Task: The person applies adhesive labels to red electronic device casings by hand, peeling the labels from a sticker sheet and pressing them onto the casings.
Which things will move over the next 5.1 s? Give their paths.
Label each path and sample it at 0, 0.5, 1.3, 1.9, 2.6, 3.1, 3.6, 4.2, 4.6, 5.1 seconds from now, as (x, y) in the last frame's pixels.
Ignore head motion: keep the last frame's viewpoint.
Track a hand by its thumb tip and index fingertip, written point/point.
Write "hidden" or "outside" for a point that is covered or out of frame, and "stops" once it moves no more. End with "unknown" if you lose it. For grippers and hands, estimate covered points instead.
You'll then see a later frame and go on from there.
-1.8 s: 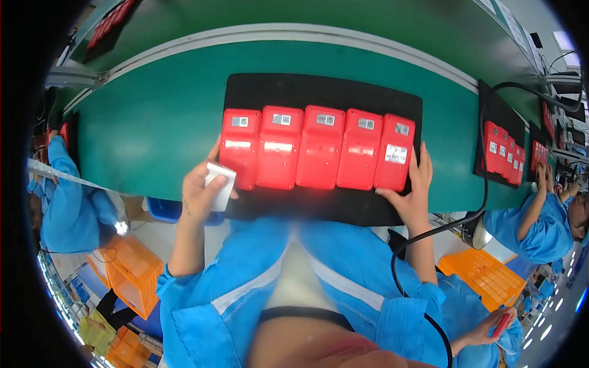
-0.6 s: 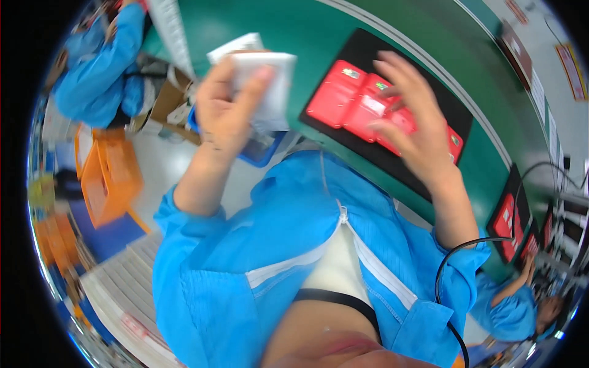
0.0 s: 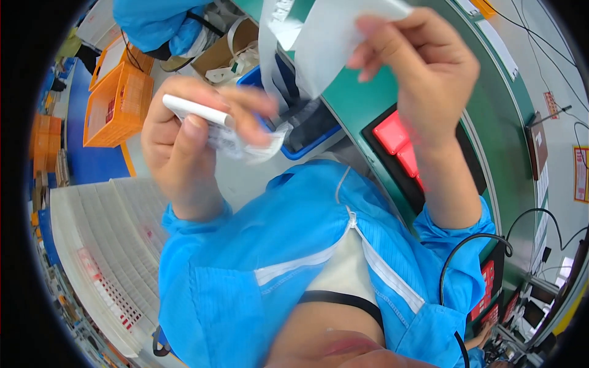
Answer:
barcode label strip: (225, 133) (390, 181) (407, 177) (401, 170) (398, 172) (390, 175) (385, 157) (383, 157) (385, 156) (367, 148)
white strip of clear stickers: (336, 39) (396, 141) (411, 153) (407, 146) (400, 146) (397, 156) (389, 135) (388, 135) (392, 139) (370, 125)
white barcode label: hidden hidden hidden hidden hidden (448, 166) (425, 170) (425, 170) (434, 167) (434, 167)
white barcode label: hidden hidden hidden hidden hidden hidden hidden hidden (397, 144) (413, 149)
left hand: (185, 122)/(216, 85) (387, 180)/(393, 183) (413, 175)/(407, 178) (406, 175)/(409, 169) (405, 169)/(398, 169) (397, 181)/(394, 178) (388, 163)/(390, 158) (392, 156)/(389, 157) (397, 158)/(388, 163) (375, 151)/(375, 149)
right hand: (382, 31)/(373, 22) (413, 162)/(411, 153) (419, 186)/(423, 177) (445, 197)/(444, 197) (437, 195)/(444, 197) (454, 176)/(453, 176) (432, 176)/(431, 176) (429, 174)/(431, 177) (404, 158)/(407, 153) (418, 153)/(418, 155)

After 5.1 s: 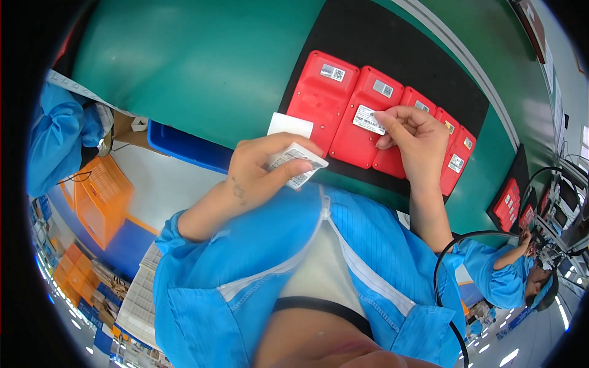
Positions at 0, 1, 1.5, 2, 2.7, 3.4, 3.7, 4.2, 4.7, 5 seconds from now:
barcode label strip: (300, 164) (294, 160) (298, 163) (290, 162) (290, 171) (247, 133) (273, 136) (292, 142) (287, 135) (284, 134)
white strip of clear stickers: (290, 126) (285, 130) (288, 137) (281, 137) (285, 142) (285, 175) (290, 172) (293, 172) (280, 164) (282, 165)
white barcode label: hidden hidden (344, 96) (322, 110) stops
left hand: (310, 166)/(312, 155) (302, 158)/(302, 156) (299, 173)/(301, 160) (289, 176)/(290, 163) (285, 179)/(293, 164) (269, 167)/(279, 144) (291, 157)/(289, 155) (302, 173)/(306, 159) (289, 165)/(295, 157) (285, 158)/(293, 153)
right hand: (381, 115)/(384, 113) (343, 136)/(349, 120) (375, 99)/(373, 96) (341, 108)/(345, 105) (357, 108)/(377, 113) (300, 175)/(303, 177) (320, 147)/(312, 150) (356, 103)/(358, 98) (343, 105)/(346, 104) (338, 104)/(345, 110)

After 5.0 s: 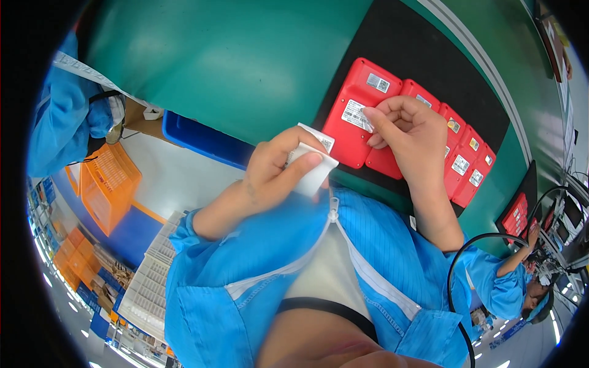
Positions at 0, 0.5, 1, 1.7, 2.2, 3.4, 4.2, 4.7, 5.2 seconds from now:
red device casing: (361, 111) (361, 111) (361, 111) (361, 111) (361, 111) (361, 111) (361, 111) (361, 111) (344, 137)
barcode label strip: (317, 138) (341, 144) (346, 147) (362, 155) hidden (397, 153) (408, 157) (401, 155) (303, 141)
white strip of clear stickers: (313, 169) (338, 178) (350, 183) (357, 182) (382, 183) (396, 186) (403, 185) (391, 184) (302, 172)
left hand: (316, 162)/(324, 158) (351, 168)/(353, 162) (366, 192)/(367, 172) (367, 185)/(365, 172) (392, 188)/(390, 172) (406, 184)/(400, 177) (413, 194)/(409, 172) (403, 184)/(400, 168) (309, 163)/(308, 152)
right hand: (371, 111)/(376, 118) (365, 176)/(369, 160) (411, 126)/(410, 126) (403, 122)/(412, 126) (421, 170)/(424, 165) (424, 186)/(429, 171) (456, 156)/(455, 155) (453, 154)/(455, 158) (320, 112)/(326, 87)

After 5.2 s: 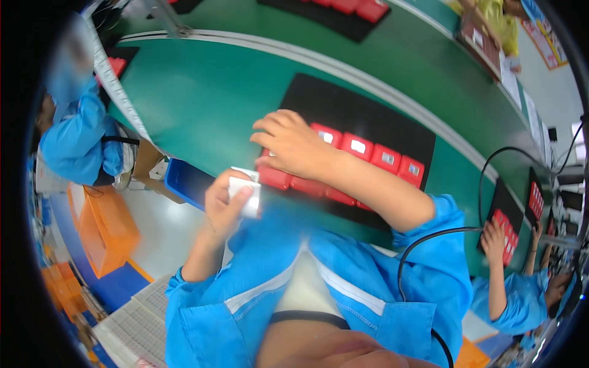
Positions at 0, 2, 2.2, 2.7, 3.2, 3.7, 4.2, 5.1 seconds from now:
barcode label strip: (245, 174) (226, 150) (250, 166) (248, 210) (265, 158) (182, 182) (155, 175) (114, 276)
white strip of clear stickers: (245, 196) (229, 172) (242, 193) (242, 227) (259, 177) (218, 208) (195, 202) (81, 217)
black foam tray: hidden (344, 147) (337, 181) (335, 149) stops
red device casing: hidden (292, 119) (292, 119) (266, 188) (280, 142) stops
red device casing: hidden (359, 138) (359, 138) (359, 138) (359, 138) (352, 149) (344, 162) (344, 162)
red device casing: hidden (419, 152) (419, 152) (393, 226) (404, 185) (407, 178) stops
left hand: (248, 188)/(250, 183) (235, 159)/(237, 152) (254, 180)/(256, 178) (250, 225)/(249, 223) (266, 170)/(269, 167) (201, 197)/(202, 190) (188, 190)/(186, 173) (107, 246)/(102, 232)
right hand: (259, 158)/(261, 141) (410, 201)/(427, 170) (418, 225)/(428, 202) (375, 252)/(406, 221) (386, 213)/(418, 177) (306, 185)/(302, 150) (211, 192)/(198, 174) (93, 290)/(84, 280)

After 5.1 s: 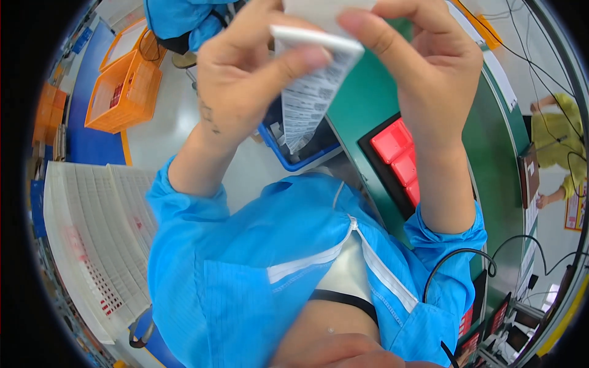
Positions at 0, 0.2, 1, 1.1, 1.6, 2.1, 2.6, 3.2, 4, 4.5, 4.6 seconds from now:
barcode label strip: (308, 83) (382, 124) (395, 193) (401, 197) (387, 204) (391, 189) (390, 189) (388, 199) (395, 182) (392, 186) (391, 187)
white strip of clear stickers: (318, 11) (374, 46) (402, 173) (406, 176) (395, 185) (401, 174) (398, 179) (396, 185) (403, 167) (395, 165) (394, 164)
white barcode label: hidden hidden hidden (416, 195) (451, 225) (436, 227) (432, 226) hidden hidden (443, 223) (443, 223)
white barcode label: hidden hidden hidden hidden hidden hidden hidden (443, 195) (433, 205) (440, 197) (440, 197)
left hand: (295, 59)/(306, 45) (377, 108)/(389, 102) (405, 187)/(399, 193) (409, 194)/(401, 200) (388, 210)/(390, 205) (398, 189)/(397, 186) (398, 185)/(394, 188) (396, 203)/(391, 202) (402, 183)/(401, 184) (402, 187)/(395, 191) (400, 191)/(395, 190)
right hand: (370, 56)/(387, 41) (429, 52)/(436, 44) (422, 205)/(435, 196) (415, 207)/(419, 200) (453, 234)/(454, 233) (440, 229)/(438, 230) (438, 227)/(444, 234) (438, 209)/(439, 207) (434, 210)/(433, 212) (404, 195)/(408, 189) (410, 194)/(412, 191)

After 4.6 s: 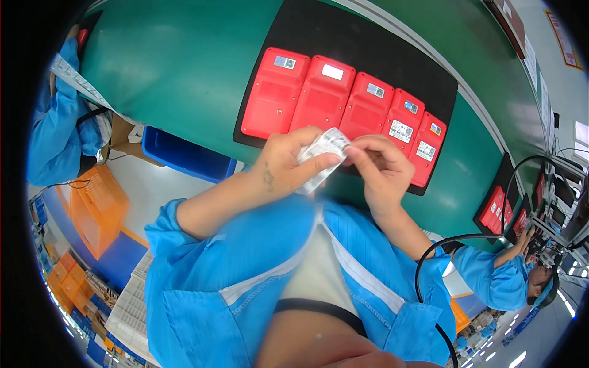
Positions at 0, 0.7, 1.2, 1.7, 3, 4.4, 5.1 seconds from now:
barcode label strip: (322, 158) (294, 154) (295, 153) (294, 165) (269, 155) (215, 178) (231, 133)
white strip of clear stickers: (308, 125) (292, 124) (279, 125) (288, 137) (256, 133) (244, 154) (248, 162)
white barcode label: (335, 143) (343, 124) (348, 113) stops
white barcode label: hidden hidden hidden (336, 95) hidden (316, 99) (316, 99)
white barcode label: hidden hidden hidden hidden (285, 81) (274, 91) (274, 91)
left hand: (335, 160)/(332, 154) (304, 154)/(307, 149) (302, 147)/(303, 149) (299, 170)/(300, 163) (269, 159)/(275, 152) (216, 185)/(228, 148) (244, 145)/(246, 147)

